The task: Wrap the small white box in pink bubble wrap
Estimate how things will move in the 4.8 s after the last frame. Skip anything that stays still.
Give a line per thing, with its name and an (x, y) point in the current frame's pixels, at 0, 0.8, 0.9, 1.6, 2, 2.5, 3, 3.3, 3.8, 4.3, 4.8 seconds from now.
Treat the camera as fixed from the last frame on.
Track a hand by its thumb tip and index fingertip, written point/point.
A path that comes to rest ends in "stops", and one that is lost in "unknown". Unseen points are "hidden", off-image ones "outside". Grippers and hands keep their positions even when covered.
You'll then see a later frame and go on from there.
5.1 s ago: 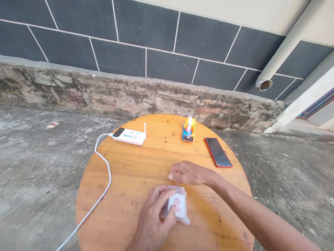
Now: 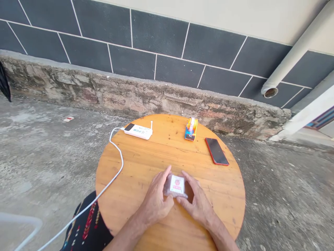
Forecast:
left hand: (165, 196)/(169, 167) (166, 196)/(172, 175) (166, 195)/(173, 177) (163, 196)/(169, 175) (166, 192)/(175, 176) (163, 195)/(169, 170) (162, 198)/(169, 169) (162, 197)/(168, 168) (166, 190)/(170, 170) (166, 190)/(170, 174) (167, 190)/(173, 175)
right hand: (180, 198)/(183, 173) (187, 196)/(187, 199) (184, 195)/(183, 200) (185, 203)/(189, 173) (180, 197)/(184, 174) (180, 196)/(185, 173) (180, 195)/(185, 172) (180, 195)/(185, 172) (181, 197)/(184, 172) (193, 193)/(193, 190) (188, 193)/(189, 196)

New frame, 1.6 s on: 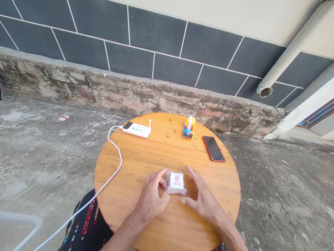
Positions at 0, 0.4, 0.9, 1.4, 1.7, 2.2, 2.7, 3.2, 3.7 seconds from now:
left hand: (163, 192)/(168, 171) (165, 188)/(174, 173) (162, 191)/(168, 167) (161, 194)/(168, 166) (161, 193)/(167, 165) (165, 186)/(169, 167) stops
right hand: (184, 198)/(187, 170) (179, 193)/(182, 171) (179, 192)/(183, 170) (179, 191)/(183, 169) (179, 191)/(183, 169) (180, 193)/(183, 168) (192, 189)/(191, 186) (187, 189)/(187, 192) (190, 187)/(190, 173)

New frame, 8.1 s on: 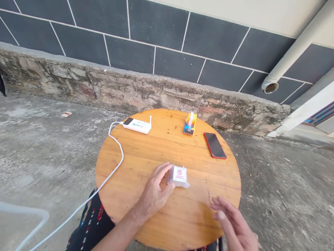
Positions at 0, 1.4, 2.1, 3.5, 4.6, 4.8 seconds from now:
small white box with red logo: (180, 176) (176, 177) (178, 183) stops
left hand: (171, 183)/(173, 165) (171, 186)/(174, 167) (168, 192)/(175, 178) (173, 188)/(171, 190) (169, 182)/(171, 172) (161, 176)/(165, 172)

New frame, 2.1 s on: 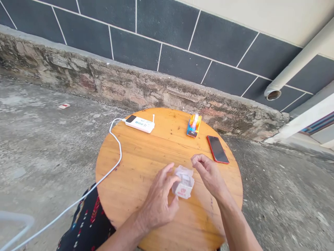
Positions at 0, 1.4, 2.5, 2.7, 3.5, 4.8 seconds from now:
pink bubble wrap sheet: (183, 182) (184, 178) (192, 182) (190, 180) (184, 175) (174, 196)
left hand: (172, 197)/(180, 182) (178, 193)/(176, 195) (173, 186)/(176, 176) (165, 179)/(170, 175) (167, 166)/(165, 162) (160, 168)/(164, 166)
right hand: (193, 160)/(194, 165) (191, 139)/(191, 144) (202, 176)/(204, 185) (203, 174)/(203, 182) (192, 194)/(191, 195) (185, 192)/(181, 171)

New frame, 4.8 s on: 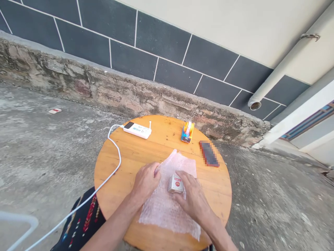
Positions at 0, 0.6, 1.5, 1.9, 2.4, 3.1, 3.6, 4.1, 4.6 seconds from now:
small white box with red logo: (176, 184) (214, 182) (213, 181) (213, 181) (213, 181) (213, 181) (213, 181) (176, 175) (175, 175)
pink bubble wrap sheet: (171, 195) (176, 194) (176, 187) (175, 182) stops
left hand: (157, 172)/(161, 169) (157, 169)/(160, 165) (166, 177)/(171, 170) (169, 182)/(169, 172) (168, 180)/(167, 172) (168, 184)/(171, 176) (167, 185)/(171, 176) (161, 180)/(168, 164) (159, 178)/(169, 164)
right hand: (181, 193)/(177, 173) (212, 188)/(212, 175) (181, 191)/(181, 176) (181, 189)/(181, 175) unknown

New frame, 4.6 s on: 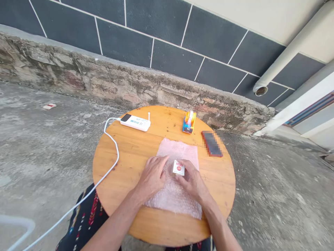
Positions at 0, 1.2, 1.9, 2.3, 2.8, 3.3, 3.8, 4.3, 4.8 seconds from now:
pink bubble wrap sheet: (175, 178) (175, 178) (184, 176) (185, 167) (183, 166) (182, 165) (184, 167) (182, 161) (179, 164)
left hand: (162, 172)/(171, 158) (162, 169)/(170, 159) (169, 195)/(176, 201) (177, 177)/(181, 179) (174, 171)/(177, 173) (175, 171)/(177, 173) (175, 171)/(178, 173) (176, 170)/(177, 173) (160, 168)/(161, 164)
right hand: (180, 177)/(178, 162) (186, 207)/(177, 202) (194, 208)/(186, 207) (199, 183)/(197, 183) (193, 174)/(194, 179) (193, 172)/(194, 176) (205, 177)/(204, 174) (185, 178)/(178, 174) (185, 179)/(176, 173)

